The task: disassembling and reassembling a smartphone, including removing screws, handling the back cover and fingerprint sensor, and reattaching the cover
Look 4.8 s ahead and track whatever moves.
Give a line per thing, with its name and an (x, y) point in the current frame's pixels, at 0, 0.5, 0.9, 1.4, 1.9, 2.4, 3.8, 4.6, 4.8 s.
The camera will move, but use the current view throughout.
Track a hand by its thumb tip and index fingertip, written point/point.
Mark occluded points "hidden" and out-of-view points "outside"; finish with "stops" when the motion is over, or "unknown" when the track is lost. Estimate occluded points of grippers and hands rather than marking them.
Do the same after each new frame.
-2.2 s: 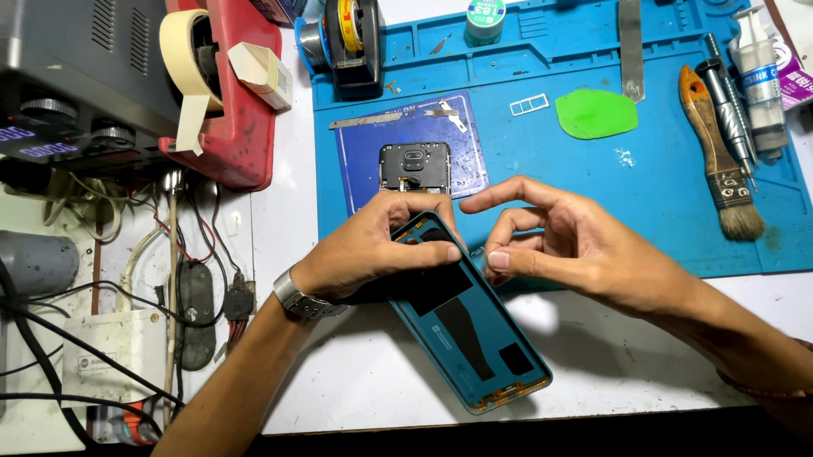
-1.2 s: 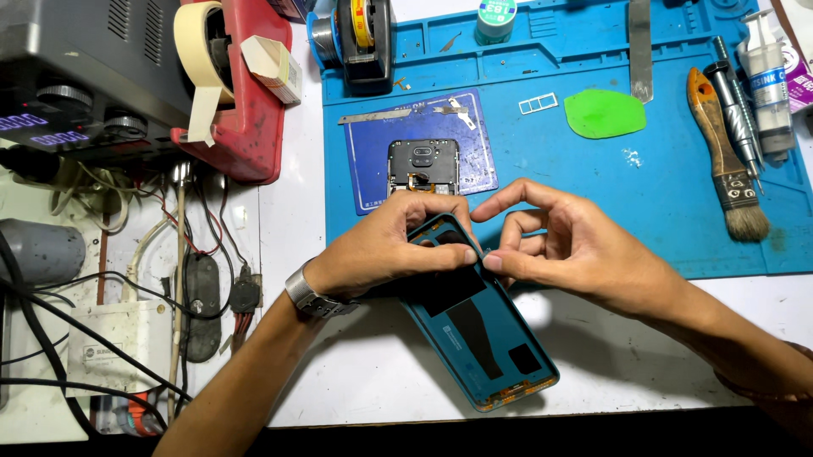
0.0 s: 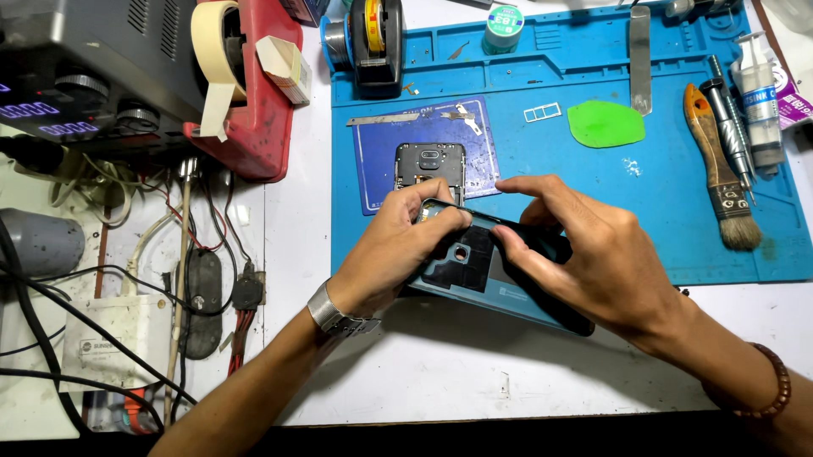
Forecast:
teal phone back cover: (498, 269) (499, 273) (501, 276) (491, 267) (599, 104) (607, 103) (603, 125) (525, 232) (532, 247)
black smartphone body: (429, 175) (429, 175) (429, 175) (429, 175) (429, 175) (432, 223) (448, 210) (420, 223) (423, 227)
left hand: (470, 213)/(446, 222) (471, 218)/(447, 233) (471, 222)/(445, 236) (464, 206)/(443, 221) (403, 132)/(373, 164) (421, 161)/(395, 186) (475, 240)/(403, 178) (430, 245)/(421, 190) (427, 213)/(443, 199)
right hand: (499, 241)/(500, 187) (497, 232)/(492, 209) (501, 235)/(485, 221) (508, 261)/(470, 248) (612, 135)/(591, 95) (619, 137)/(612, 97) (593, 168)/(590, 111) (546, 234)/(546, 188) (537, 228)/(535, 195)

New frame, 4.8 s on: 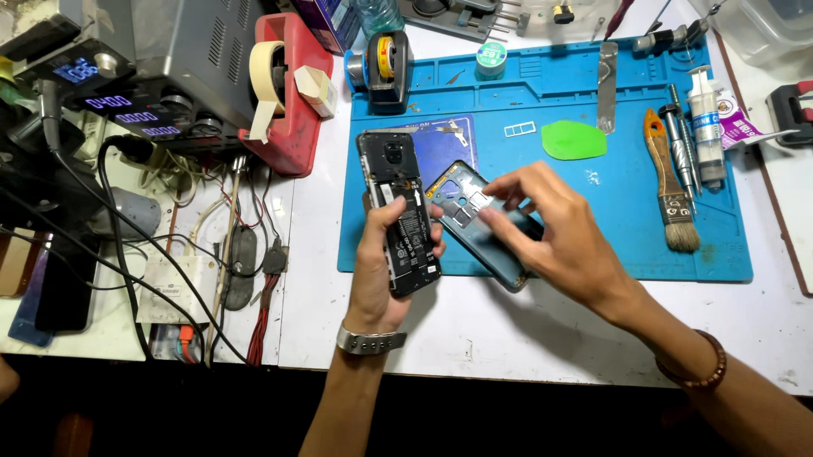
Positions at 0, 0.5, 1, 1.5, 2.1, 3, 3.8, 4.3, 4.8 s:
teal phone back cover: (484, 228) (484, 228) (480, 229) (492, 219) (499, 220) (498, 219) (490, 221) stops
black smartphone body: (399, 212) (484, 182) (491, 188) (493, 197) (490, 190) (496, 187) (487, 189) stops
left hand: (401, 201)/(419, 194) (453, 238)/(460, 223) (425, 204)/(430, 197) (439, 223)/(441, 234) (446, 208)/(452, 201) (450, 215)/(461, 205) (446, 214)/(452, 214) (453, 218)/(456, 200) (449, 215)/(451, 217)
right hand: (483, 217)/(484, 192) (500, 213)/(508, 165) (510, 227)/(510, 181) (531, 229)/(505, 180) (525, 227)/(515, 163) (524, 225)/(522, 157) (519, 227)/(518, 156) stops

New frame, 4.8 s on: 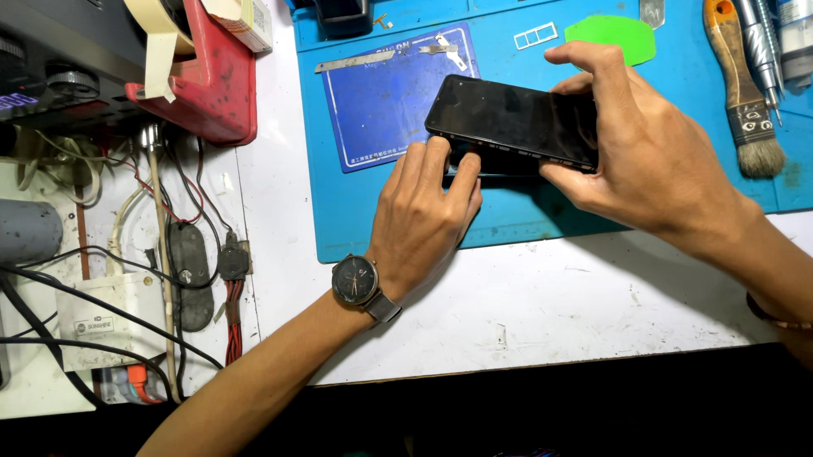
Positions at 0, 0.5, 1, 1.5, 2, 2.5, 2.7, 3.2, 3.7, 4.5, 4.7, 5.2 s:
black smartphone body: (514, 122) (520, 120) (523, 122) (530, 123) (523, 120) (522, 119) (523, 118) (529, 119) (525, 119) (504, 135) stops
left hand: (462, 164)/(466, 166) (464, 170)/(467, 162) (459, 167)/(469, 168) (452, 165)/(461, 176) (454, 161)/(463, 168) (448, 179)/(467, 167) (452, 177)/(465, 163) (474, 177)/(455, 156) (474, 176)/(454, 161) (471, 176)/(457, 174) (466, 174)/(456, 169) (446, 170)/(456, 170)
right hand: (553, 168)/(556, 62) (557, 164)/(565, 52) (562, 170)/(567, 57) (569, 169)/(560, 76) (562, 170)/(554, 73) (562, 166)/(556, 68) (564, 164)/(558, 66) (573, 161)/(565, 59) (564, 161)/(560, 58) (553, 156)/(532, 122) (532, 178)/(523, 121) (531, 186)/(516, 123)

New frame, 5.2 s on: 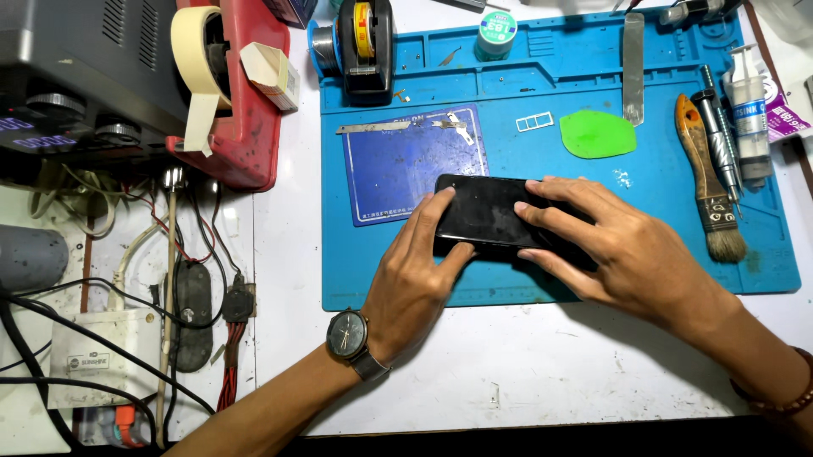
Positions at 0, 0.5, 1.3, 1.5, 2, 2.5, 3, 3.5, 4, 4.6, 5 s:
teal phone back cover: (512, 249) (514, 249) (514, 221) (514, 214) (514, 194) (514, 203) (527, 248) (547, 266) (535, 265) (520, 256) (511, 251)
black smartphone body: (511, 215) (515, 214) (508, 228) (513, 239) (510, 240) (510, 241) (529, 261) (549, 274) (537, 271) (518, 258) (510, 288)
left hand: (453, 241)/(462, 242) (461, 242)/(435, 230) (464, 206)/(474, 193) (469, 207)/(473, 205) (464, 214)/(464, 222) (467, 219)/(468, 218) (497, 264)/(507, 238) (514, 290)/(522, 259) (507, 285)/(519, 260) (454, 221)/(468, 219) (498, 258)/(498, 268)
right hand: (529, 262)/(518, 207) (528, 262)/(521, 209) (523, 269)/(516, 228) (518, 289)/(521, 202) (532, 287)/(545, 190) (566, 227)/(546, 205) (524, 275)/(533, 231) (555, 272)/(539, 260) (527, 290)/(569, 227) (532, 256)/(561, 258) (554, 226)/(558, 214)

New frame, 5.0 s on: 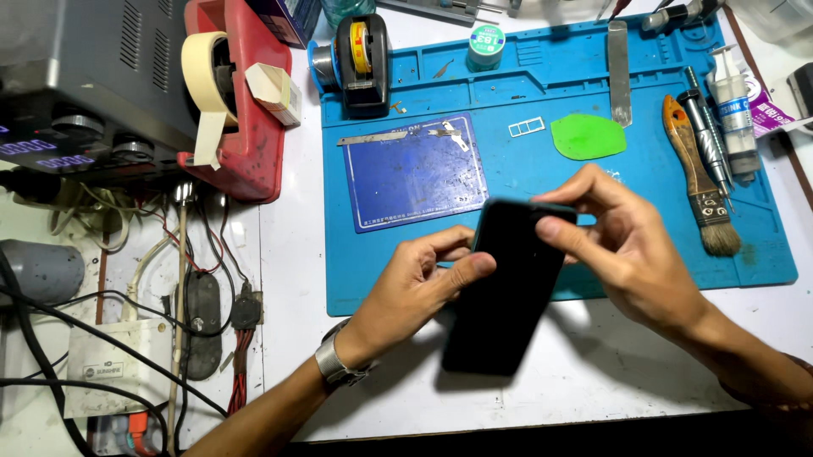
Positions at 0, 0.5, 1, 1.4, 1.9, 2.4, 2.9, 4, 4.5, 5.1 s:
teal phone back cover: (504, 251) (493, 246) (503, 245) (487, 247) (460, 218) (473, 227) hidden hidden hidden hidden
black smartphone body: (506, 288) (499, 258) (505, 257) (490, 257) (464, 228) (473, 233) (508, 332) (448, 226) (390, 176) (413, 174)
small white SIM tray: (526, 127) (526, 127) (526, 127) (526, 127) (526, 127) (526, 127) (526, 127) (521, 130) (529, 148) (500, 183)
left hand: (491, 259)/(492, 268) (479, 274)/(481, 244) (480, 275)/(488, 241) (483, 277)/(486, 233) (450, 236)/(452, 215) (463, 248)/(456, 193) (487, 269)/(475, 295) (451, 276)/(432, 157) (348, 155)/(349, 144) (392, 151)/(388, 125)
right hand: (545, 227)/(549, 215) (518, 255)/(505, 228) (522, 251)/(518, 238) (508, 257)/(498, 236) (488, 234)/(476, 204) (519, 222)/(503, 214) (507, 257)/(497, 261) (534, 144)/(524, 124) (540, 153)/(546, 149) (509, 171)/(488, 166)

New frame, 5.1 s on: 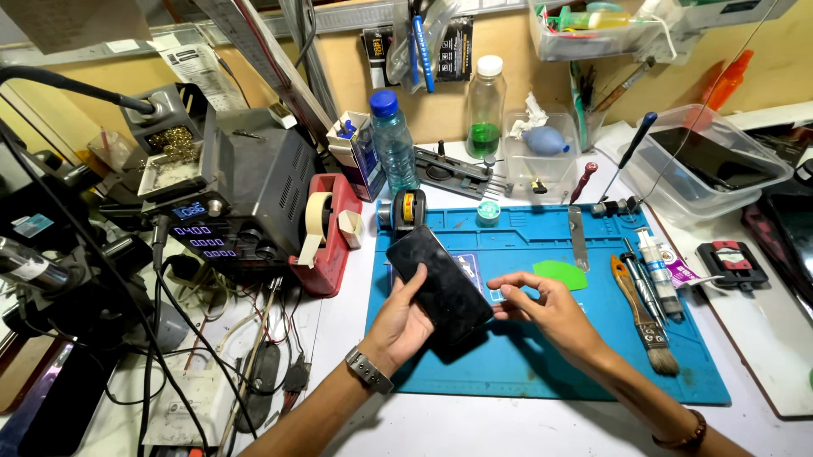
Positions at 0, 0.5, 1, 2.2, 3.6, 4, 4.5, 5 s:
black smartphone body: (440, 286) (456, 284) (452, 286) (453, 281) (446, 278) (444, 284) (451, 285) (464, 300)
left hand: (427, 268)/(426, 253) (472, 282)/(444, 251) (461, 287)/(452, 260) (470, 285)/(454, 262) (463, 283)/(454, 262) (457, 287)/(452, 263) (459, 283)/(454, 260) (477, 299)/(462, 271)
right hand: (502, 288)/(490, 285) (505, 288)/(500, 280) (508, 289)/(503, 281) (515, 284)/(519, 267) (504, 299)/(510, 287) (488, 308)/(485, 297) (492, 305)/(482, 282) (522, 217)/(511, 212)

